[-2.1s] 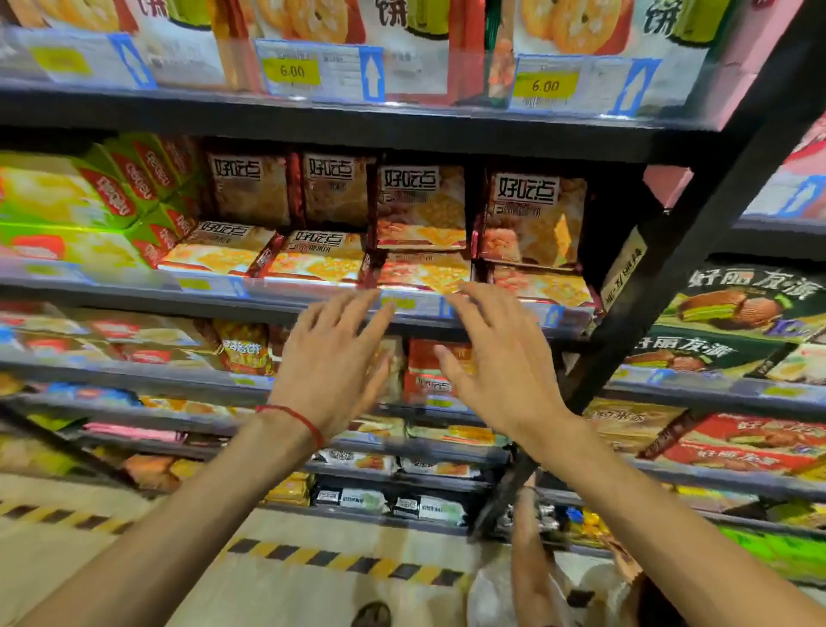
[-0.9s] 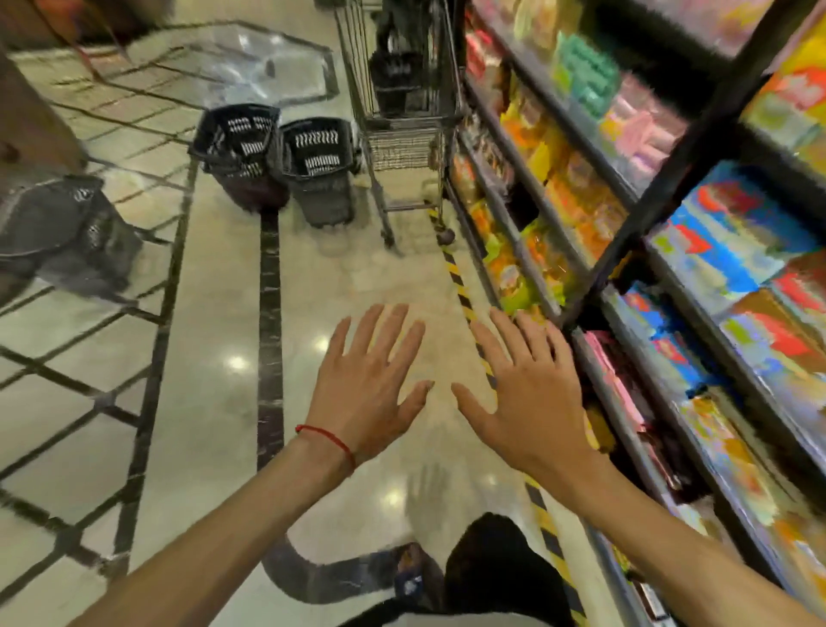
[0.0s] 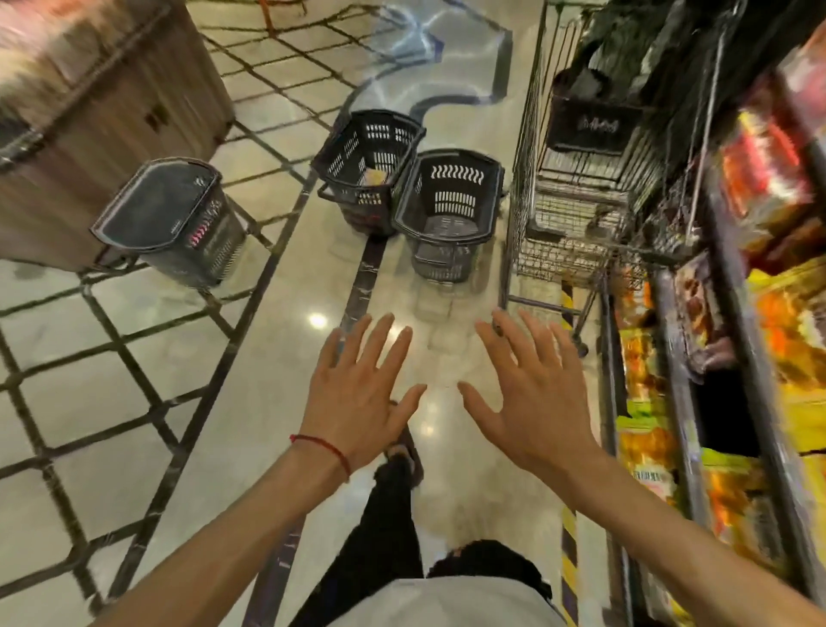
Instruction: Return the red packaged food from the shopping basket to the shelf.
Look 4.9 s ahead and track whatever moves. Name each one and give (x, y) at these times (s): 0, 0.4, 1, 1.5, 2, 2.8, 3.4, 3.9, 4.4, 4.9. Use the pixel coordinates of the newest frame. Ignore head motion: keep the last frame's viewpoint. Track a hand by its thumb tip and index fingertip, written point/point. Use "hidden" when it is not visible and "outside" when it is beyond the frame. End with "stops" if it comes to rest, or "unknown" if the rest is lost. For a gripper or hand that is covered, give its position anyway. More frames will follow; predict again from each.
left hand: (417, 383)/(397, 333) (387, 200)/(377, 171) (366, 94)/(361, 78) (337, 70)/(338, 59) (345, 105)/(350, 101) (364, 176)/(366, 172) (367, 177)/(368, 173) (366, 178)/(367, 174) (376, 183)/(366, 178) (380, 187)/(373, 191)
right hand: (467, 379)/(488, 325) (426, 187)/(441, 158) (392, 86)/(404, 68) (366, 67)/(377, 56) (365, 102)/(375, 93) (380, 177)/(391, 173) (389, 183)/(403, 189) (391, 181)/(403, 184) stops

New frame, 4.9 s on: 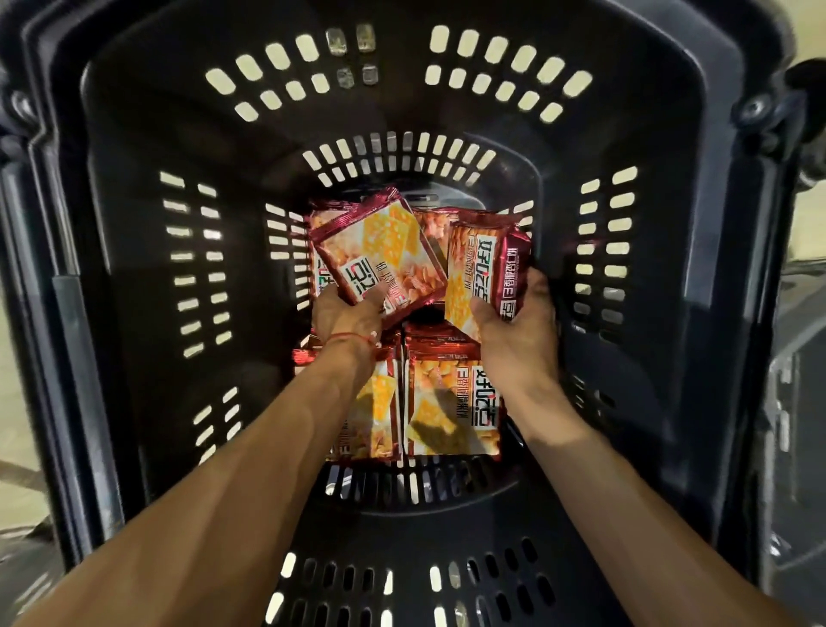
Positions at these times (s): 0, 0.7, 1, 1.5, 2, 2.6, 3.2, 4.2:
red cracker packet: (379, 257) outside hidden hidden hidden hidden hidden hidden
red cracker packet: (487, 278) outside hidden hidden hidden hidden hidden hidden

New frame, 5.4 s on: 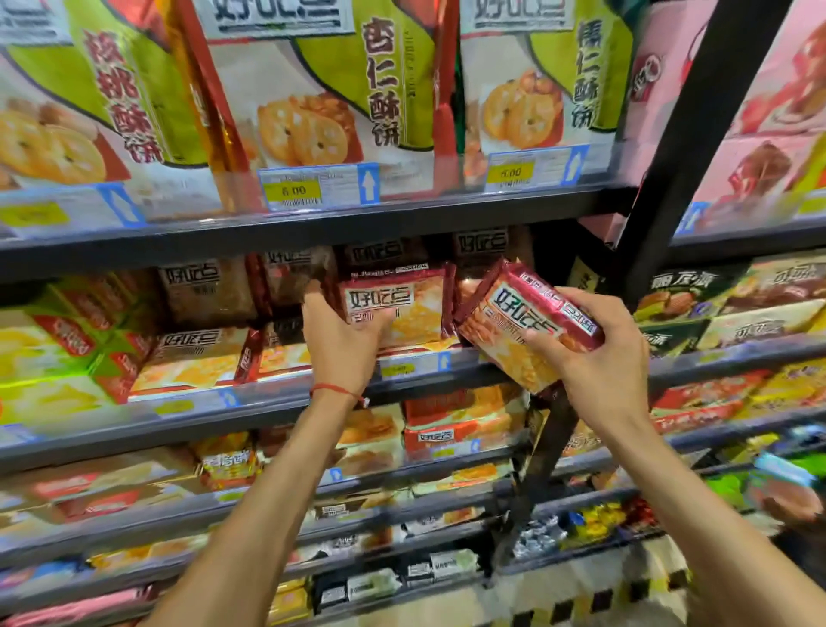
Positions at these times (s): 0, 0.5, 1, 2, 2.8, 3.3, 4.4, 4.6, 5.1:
red cracker packet: (398, 309) (398, 292) (402, 284) (397, 283) (397, 283) (397, 283) hidden hidden hidden
red cracker packet: (524, 324) (507, 334) (505, 350) (483, 320) (501, 280) (505, 280) hidden hidden hidden
left hand: (392, 312)/(340, 295) (387, 314)/(358, 318) (383, 309)/(362, 309) (459, 324)/(442, 305) (399, 323)/(379, 305) (411, 336)/(399, 312) outside outside unknown
right hand: (529, 332)/(558, 292) (509, 337)/(542, 297) (506, 354)/(531, 315) (492, 352)/(515, 315) (513, 300)/(542, 282) (515, 320)/(547, 279) outside outside unknown

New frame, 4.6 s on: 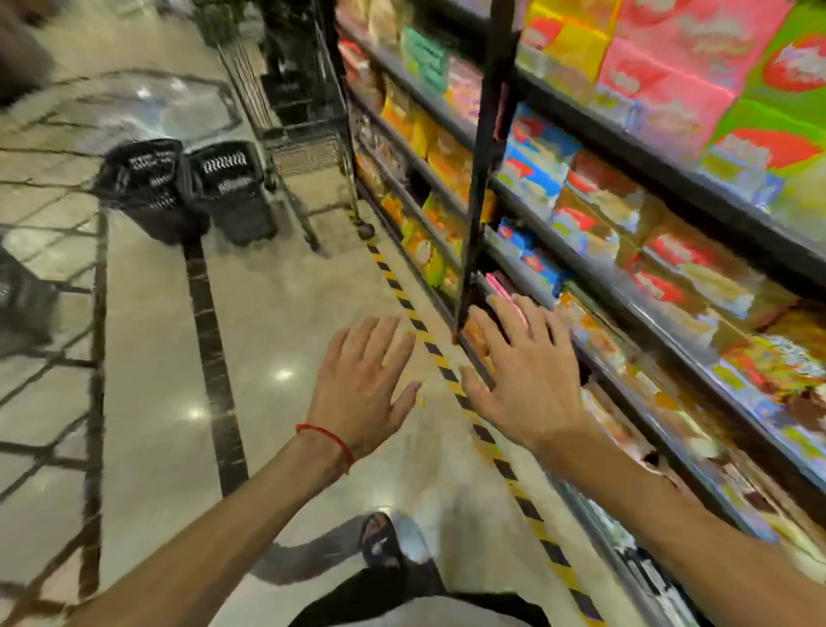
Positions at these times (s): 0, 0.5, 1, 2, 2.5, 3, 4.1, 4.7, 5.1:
red cracker packet: hidden hidden hidden (168, 201) (168, 201) (168, 201) (168, 201) (169, 200) (181, 212)
left hand: (416, 382)/(403, 339) (247, 260)/(236, 235) (178, 158)/(164, 145) (65, 100)/(57, 94) (62, 82)/(59, 78) (98, 126)/(99, 121) (161, 190)/(161, 189) (162, 191)/(159, 189) (175, 204)/(164, 206)
right hand: (463, 364)/(477, 311) (284, 240)/(293, 206) (216, 151)/(213, 130) (97, 85)/(98, 74) (89, 71)/(92, 65) (114, 114)/(121, 108) (187, 202)/(190, 195) (177, 185)/(188, 182) (186, 190)/(201, 187)

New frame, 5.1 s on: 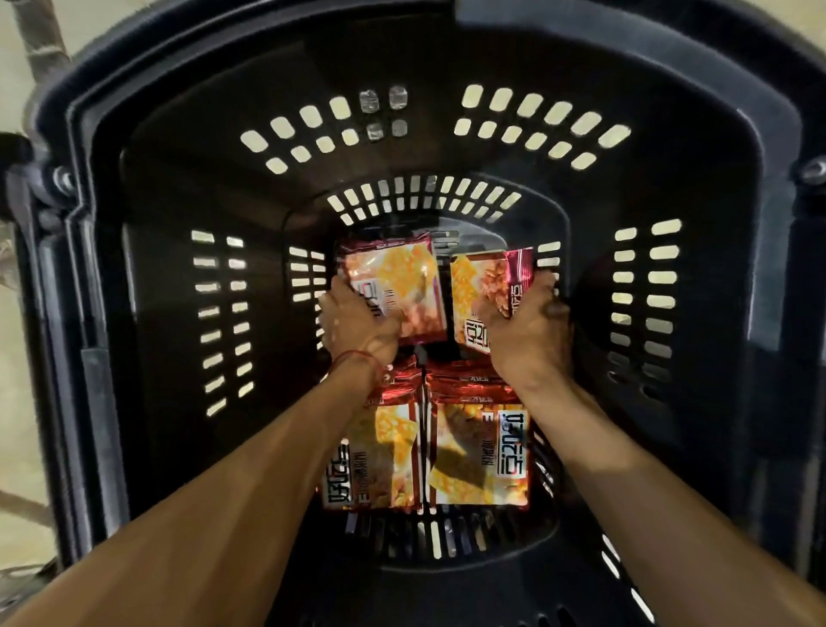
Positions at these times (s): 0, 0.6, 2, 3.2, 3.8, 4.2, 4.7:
red cracker packet: (394, 290) (411, 290) hidden hidden hidden hidden hidden
left hand: (402, 313)/(340, 284) (420, 311)/(387, 299) unknown
right hand: (484, 297)/(544, 269) (487, 315)/(532, 283) unknown

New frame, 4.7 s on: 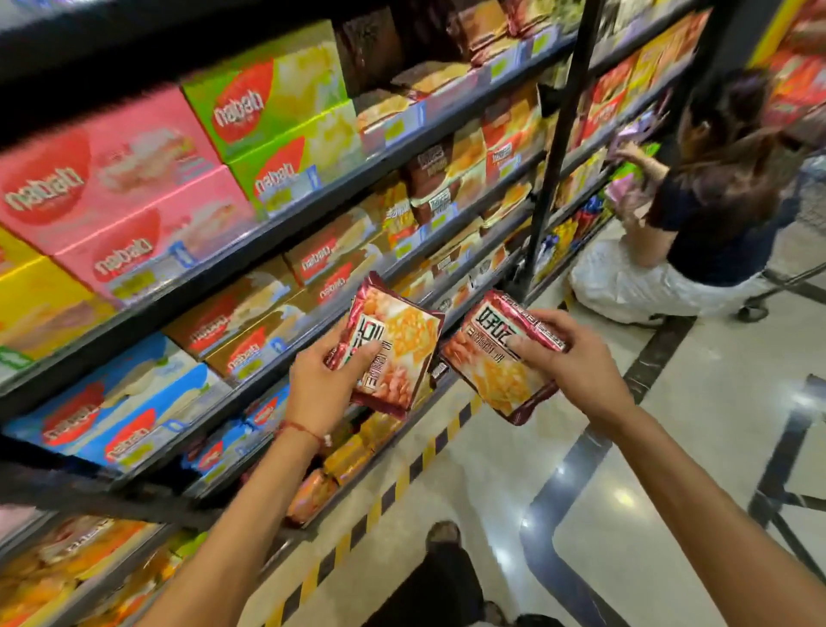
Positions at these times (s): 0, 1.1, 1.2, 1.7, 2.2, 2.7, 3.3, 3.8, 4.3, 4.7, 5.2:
red cracker packet: (388, 345) (499, 35) (507, 27) (503, 6) (479, 13) (479, 16) (471, 21) (471, 25) (484, 7) stops
red cracker packet: (506, 354) (573, 26) (571, 24) outside outside (561, 7) (558, 6) (558, 9) (566, 4) outside outside
left hand: (381, 342)/(368, 327) (504, 40)/(476, 27) (516, 27)/(489, 16) outside (497, 38)/(466, 23) (504, 33)/(462, 31) (492, 31)/(464, 50) (487, 41)/(452, 45) (552, 8)/outside outside (530, 15)/outside
right hand: (511, 340)/(519, 319) (576, 22)/(580, 3) (575, 21)/(575, 3) outside outside outside outside outside outside (558, 3)/outside (533, 13)/outside

